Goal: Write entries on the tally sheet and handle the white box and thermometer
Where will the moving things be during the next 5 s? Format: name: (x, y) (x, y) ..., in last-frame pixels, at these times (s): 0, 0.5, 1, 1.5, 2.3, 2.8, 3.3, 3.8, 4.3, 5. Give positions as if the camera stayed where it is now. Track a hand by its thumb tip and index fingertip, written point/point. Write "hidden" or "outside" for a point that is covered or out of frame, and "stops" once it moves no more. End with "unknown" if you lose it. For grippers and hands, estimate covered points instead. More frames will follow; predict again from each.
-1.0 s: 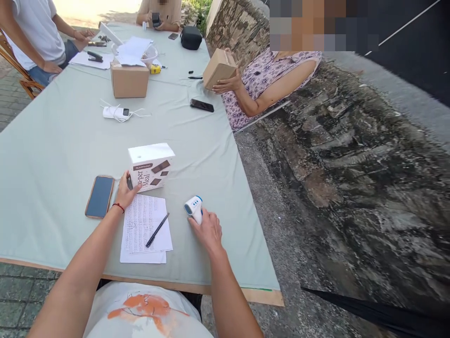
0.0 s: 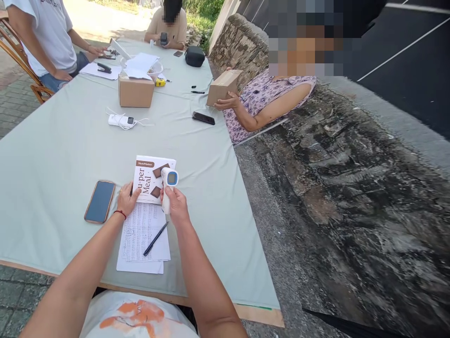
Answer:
white and blue infrared thermometer: (168, 188) (168, 192) (192, 220) (198, 223) (201, 230) stops
black pen: (156, 238) (156, 238) (156, 238) (156, 238) (156, 238) (185, 216) (179, 229) stops
left hand: (138, 188)/(138, 183) (138, 188)/(137, 183) (138, 186)/(137, 183) (141, 192)/(130, 176) (141, 193)/(133, 177) (151, 208)/(131, 176) stops
right hand: (164, 186)/(162, 192) (163, 190)/(164, 198) (186, 222)/(182, 224) (192, 229)/(202, 221) (157, 223)/(152, 221) (174, 226)/(174, 227) (163, 224)/(162, 224) stops

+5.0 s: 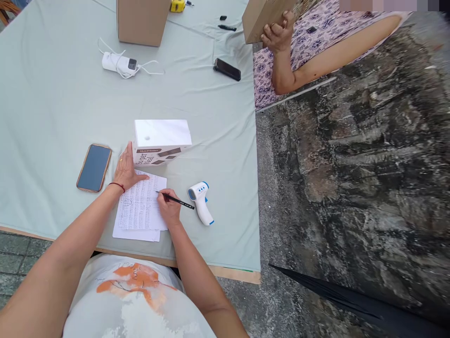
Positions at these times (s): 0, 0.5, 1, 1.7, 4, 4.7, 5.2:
white Super Meal box: (161, 142) (161, 142) (161, 142) (159, 139) (152, 140) (156, 141) (154, 149)
white and blue infrared thermometer: (201, 203) (201, 203) (201, 203) (201, 203) (165, 166) (180, 187) (201, 202)
black pen: (176, 200) (177, 200) (178, 200) (169, 207) (148, 208) stops
left hand: (148, 178)/(130, 141) (148, 178)/(130, 140) (148, 178)/(130, 141) (140, 162)/(125, 141) (134, 157)/(129, 146) (133, 160)/(125, 143) (133, 169)/(128, 148)
right hand: (161, 194)/(160, 195) (161, 194)/(160, 195) (162, 194)/(161, 195) (169, 195)/(163, 190) (158, 168)/(158, 168) (173, 188)/(171, 187) (174, 195)/(179, 160)

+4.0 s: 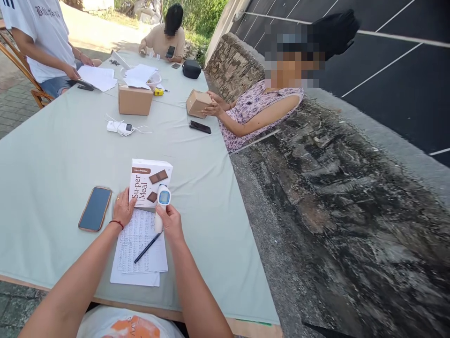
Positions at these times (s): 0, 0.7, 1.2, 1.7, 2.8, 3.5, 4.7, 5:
white and blue infrared thermometer: (162, 205) (176, 224) (190, 235) stops
black pen: (148, 247) (148, 247) (148, 247) (148, 247) (195, 246) (175, 239) stops
left hand: (135, 196)/(130, 187) (134, 199)/(127, 184) (134, 207)/(129, 188) stops
right hand: (156, 206)/(156, 206) (171, 225)/(170, 224) (169, 230)/(171, 199) unknown

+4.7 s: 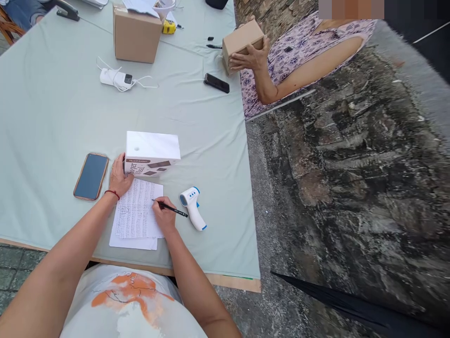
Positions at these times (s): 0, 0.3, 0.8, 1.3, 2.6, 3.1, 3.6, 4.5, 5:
white and blue infrared thermometer: (193, 207) (193, 207) (193, 207) (193, 207) (193, 207) (184, 199) (154, 183) (163, 193) (197, 206)
black pen: (171, 208) (170, 209) (172, 208) (172, 209) (142, 222) stops
left hand: (130, 174)/(127, 156) (129, 174)/(127, 156) (130, 174)/(127, 156) (130, 173)/(127, 156) (134, 168)/(125, 152) (129, 165)/(128, 154) stops
right hand: (156, 203)/(155, 204) (157, 203)/(156, 204) (157, 202)/(156, 204) (158, 203)/(157, 205) (161, 216)/(157, 205) (177, 200)/(179, 202) (150, 184)/(150, 189) (156, 193)/(156, 194) (185, 208)/(183, 211)

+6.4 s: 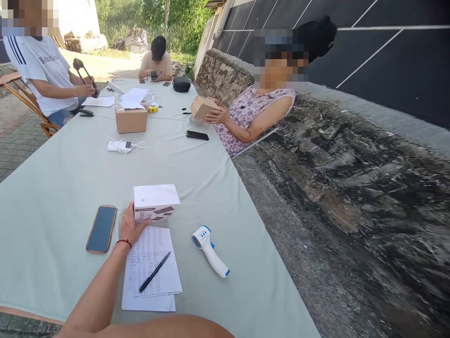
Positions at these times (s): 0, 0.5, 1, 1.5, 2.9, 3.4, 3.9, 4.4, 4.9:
black pen: (155, 271) (155, 271) (155, 271) (155, 271) (191, 256) stops

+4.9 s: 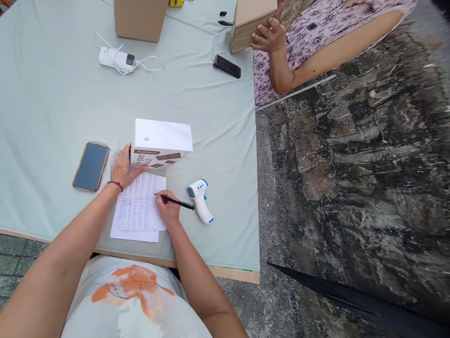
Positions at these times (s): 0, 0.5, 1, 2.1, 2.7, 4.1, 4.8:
white Super Meal box: (161, 144) (161, 144) (161, 144) (161, 144) (157, 143) (150, 143) (156, 139)
white and blue infrared thermometer: (200, 201) (200, 201) (200, 201) (200, 201) (201, 197) (154, 182) (188, 191)
black pen: (175, 201) (177, 201) (177, 202) (170, 210) (139, 213) stops
left hand: (146, 167)/(133, 146) (145, 166)/(133, 146) (145, 166)/(133, 146) (145, 163)/(133, 146) (141, 159)/(132, 148) (135, 160)/(130, 149) (134, 157)/(129, 146)
right hand: (158, 197)/(157, 197) (160, 196)/(158, 197) (160, 196)/(158, 197) (167, 194)/(162, 191) (178, 200)/(183, 189) (148, 183)/(148, 184) (176, 192)/(176, 193)

